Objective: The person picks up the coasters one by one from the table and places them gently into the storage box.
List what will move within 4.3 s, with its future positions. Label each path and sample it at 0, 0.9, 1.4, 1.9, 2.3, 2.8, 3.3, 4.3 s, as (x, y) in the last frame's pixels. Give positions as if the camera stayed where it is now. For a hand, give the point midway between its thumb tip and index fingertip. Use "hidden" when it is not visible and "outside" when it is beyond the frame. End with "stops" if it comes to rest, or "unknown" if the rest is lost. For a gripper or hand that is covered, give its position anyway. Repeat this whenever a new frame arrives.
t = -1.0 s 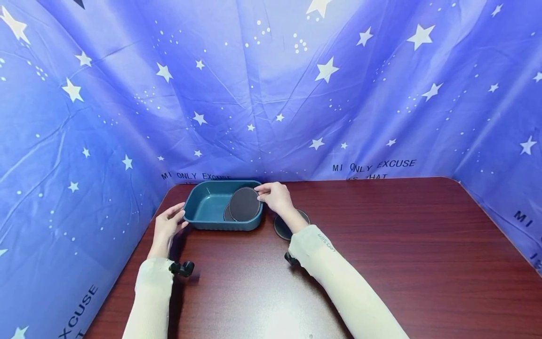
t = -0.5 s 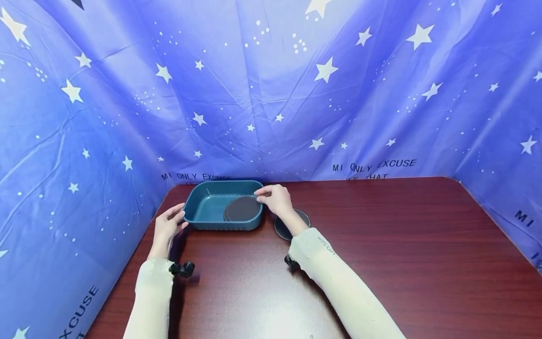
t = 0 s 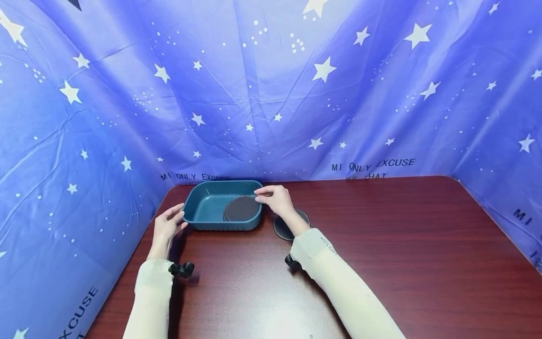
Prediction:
right hand: (259, 196) (274, 193) (286, 199) (294, 213) (295, 219) (295, 219) (300, 216) (303, 205)

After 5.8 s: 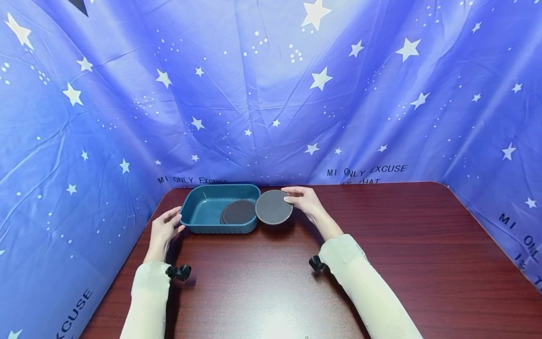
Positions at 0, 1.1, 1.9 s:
dark round coaster: (274, 207) (246, 202) (240, 210)
right hand: (287, 195) (259, 190) (252, 200)

